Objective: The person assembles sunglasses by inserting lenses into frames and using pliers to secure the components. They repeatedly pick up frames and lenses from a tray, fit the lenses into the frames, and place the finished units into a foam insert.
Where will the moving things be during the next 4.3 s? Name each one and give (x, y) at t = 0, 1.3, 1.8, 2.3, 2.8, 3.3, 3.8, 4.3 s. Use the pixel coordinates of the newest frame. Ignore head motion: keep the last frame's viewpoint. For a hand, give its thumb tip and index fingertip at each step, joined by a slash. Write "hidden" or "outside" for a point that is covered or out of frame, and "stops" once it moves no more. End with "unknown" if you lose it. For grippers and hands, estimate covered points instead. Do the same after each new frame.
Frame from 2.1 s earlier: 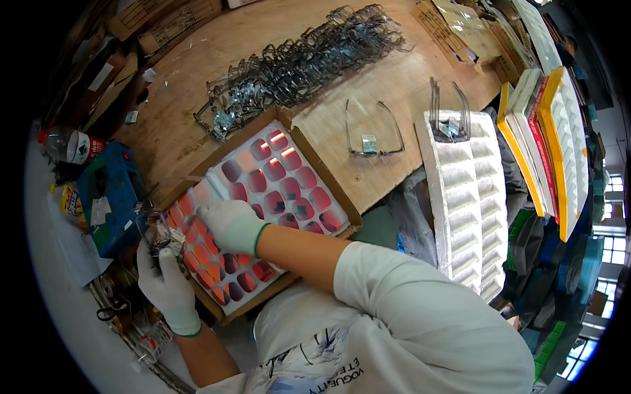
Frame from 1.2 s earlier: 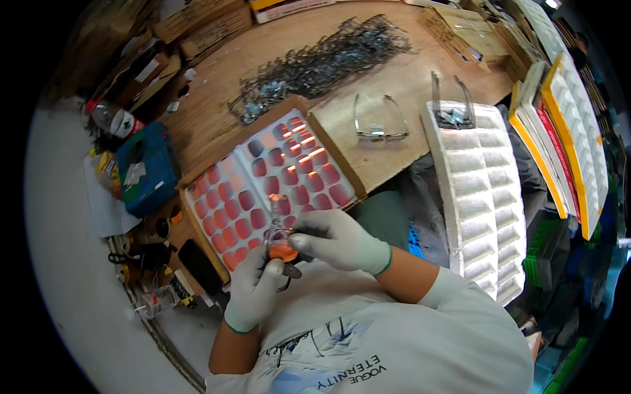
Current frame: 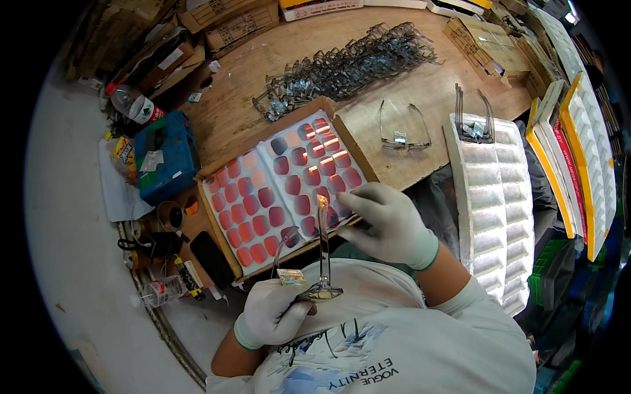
grey translucent sunglasses frame: (314, 288) (310, 271) (301, 260) (271, 237) (247, 249) (288, 229) (351, 243) (370, 234)
red mirrored lens: (321, 293) (310, 275) (309, 256) (277, 240) (252, 249) (289, 231) (358, 247) (372, 251)
red mirrored lens: hidden (250, 160) (250, 160) (250, 160) (250, 160) (250, 160) (263, 151) (281, 178)
left hand: (305, 303)/(311, 298) (296, 280)/(304, 277) (302, 278)/(295, 269) (271, 251)/(266, 240) (246, 259)/(239, 245) (280, 243)/(279, 235) (282, 164)/(272, 159) (297, 185)/(291, 182)
right hand: (347, 231)/(343, 206) (325, 283)/(323, 272) (313, 268)/(313, 259) (291, 183)/(293, 178) (290, 147)/(295, 138) (310, 207)/(293, 162) (360, 263)/(348, 203) (375, 250)/(365, 204)

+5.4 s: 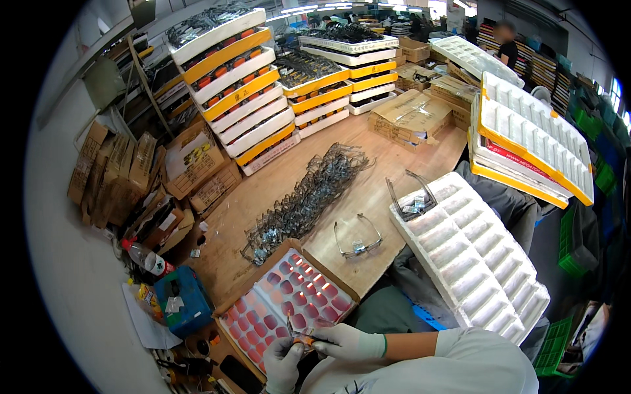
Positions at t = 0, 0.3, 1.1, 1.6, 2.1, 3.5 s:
right hand: (316, 346)/(311, 343) (317, 346)/(314, 343) (310, 347)/(306, 336) (308, 349)/(306, 341) (313, 347)/(307, 342) (314, 363)/(299, 348)

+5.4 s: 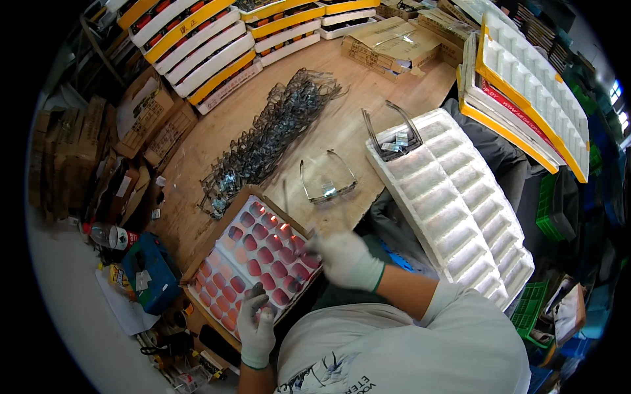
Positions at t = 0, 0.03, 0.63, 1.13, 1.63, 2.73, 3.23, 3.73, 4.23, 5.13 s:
grey translucent sunglasses frame: (311, 239) (321, 226) (333, 190) stops
grey translucent sunglasses frame: hidden hidden (214, 204) (187, 222) (165, 269) (244, 328) (240, 335) (248, 322) (256, 321) (261, 329)
red mirrored lens: hidden hidden hidden hidden hidden (270, 275) (278, 301) (255, 311) (260, 319) (262, 327)
left hand: (268, 310)/(265, 297) (268, 310)/(266, 298) (218, 233)/(211, 232) (186, 219)/(180, 221) (172, 285)/(168, 272) (243, 337)/(251, 318) (249, 340)/(253, 326) (257, 322)/(259, 310) (259, 329)/(265, 320) (263, 336)/(270, 330)
right hand: (326, 259)/(312, 251) (330, 247)/(316, 239) (337, 204)/(325, 187) (253, 296)/(243, 284) (249, 297)/(243, 288) (277, 292)/(268, 283) (264, 307)/(255, 283) (260, 318)/(247, 298) (265, 310)/(262, 301) (279, 329)/(278, 320)

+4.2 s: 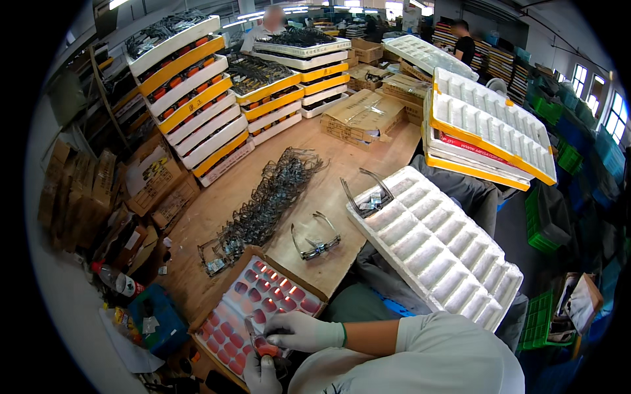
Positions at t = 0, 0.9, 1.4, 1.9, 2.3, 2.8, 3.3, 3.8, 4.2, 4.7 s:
grey translucent sunglasses frame: (264, 347) (269, 349) (278, 343) (290, 326) (302, 318) (288, 335) (294, 334) (298, 347) (292, 339) (288, 326)
red mirrored lens: (267, 350) (270, 354) (281, 345) (295, 331) (311, 330) hidden hidden hidden hidden hidden
red mirrored lens: hidden hidden hidden (243, 315) (250, 315) (292, 338) (297, 335) (305, 351) (298, 340) (281, 335)
left hand: (267, 357)/(272, 351) (271, 362)/(277, 359) (280, 354)/(276, 350) (254, 315)/(246, 316) (262, 314)/(255, 314) (279, 340)/(280, 333) (289, 344)/(286, 339) (305, 364)/(294, 361) (295, 348)/(287, 349) (289, 333)/(281, 327)
right hand: (272, 341)/(268, 336) (285, 353)/(283, 348) (293, 350)/(291, 344) (309, 336)/(297, 323) (316, 329)/(296, 309) (303, 340)/(299, 342) (307, 334)/(303, 335) (313, 344)/(310, 347) (307, 346)/(309, 341) (316, 319)/(306, 314)

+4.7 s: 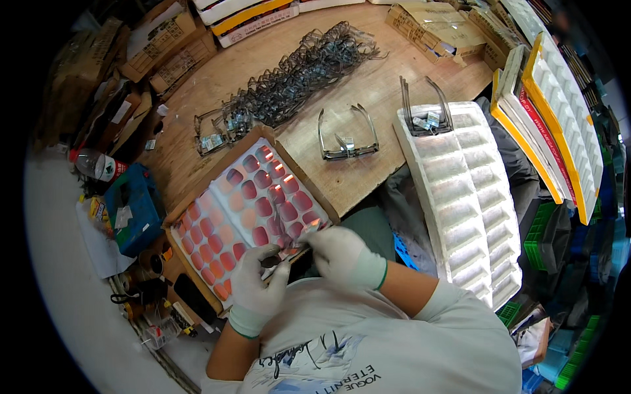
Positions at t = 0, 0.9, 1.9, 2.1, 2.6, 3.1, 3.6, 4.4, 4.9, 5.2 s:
grey translucent sunglasses frame: (349, 151) (336, 128) (325, 249) (322, 254) (417, 175) (456, 122) (461, 121) (464, 118) stops
grey translucent sunglasses frame: (284, 256) (336, 126) (323, 231) (320, 234) (410, 171) (454, 121) (461, 120) (463, 116) stops
grey sunglasses with tag: (349, 154) (336, 131) (327, 276) (322, 282) (415, 179) (455, 124) (461, 123) (464, 121) stops
pile of sunglasses frames: (291, 84) (291, 84) (291, 84) (291, 84) (291, 84) (291, 84) (291, 84) (294, 99) (260, 112) (252, 117)
left hand: (282, 264)/(274, 252) (279, 258)/(275, 250) (301, 269)/(310, 255) (294, 262)/(299, 247) (278, 216)/(273, 195) (313, 264)/(305, 253) (303, 264)/(296, 256) (213, 139)/(211, 151) (188, 159)/(193, 159) (177, 168)/(180, 165)
right hand: (320, 249)/(309, 239) (339, 138)/(335, 129) (324, 269)/(300, 241) (320, 274)/(300, 233) (416, 192)/(413, 166) (459, 127)/(451, 120) (467, 132)/(460, 118) (349, 50)/(364, 40) (293, 75)/(317, 60) (296, 88)/(318, 69)

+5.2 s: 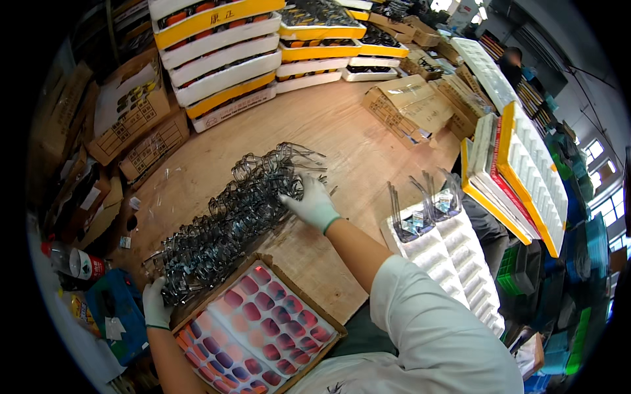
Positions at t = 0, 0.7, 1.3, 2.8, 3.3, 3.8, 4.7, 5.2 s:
grey translucent sunglasses frame: hidden outside outside outside outside (263, 392) outside outside
red mirrored lens: hidden hidden hidden (205, 329) (200, 334) (264, 390) outside outside
left hand: (162, 277)/(163, 272) outside outside outside outside outside/(267, 391) outside outside
right hand: (283, 198)/(303, 173) (260, 353)/(255, 342) (220, 370)/(207, 358) (204, 337)/(203, 318) (204, 339)/(202, 330) (278, 392)/(266, 376) outside/(291, 388) outside/(279, 393)

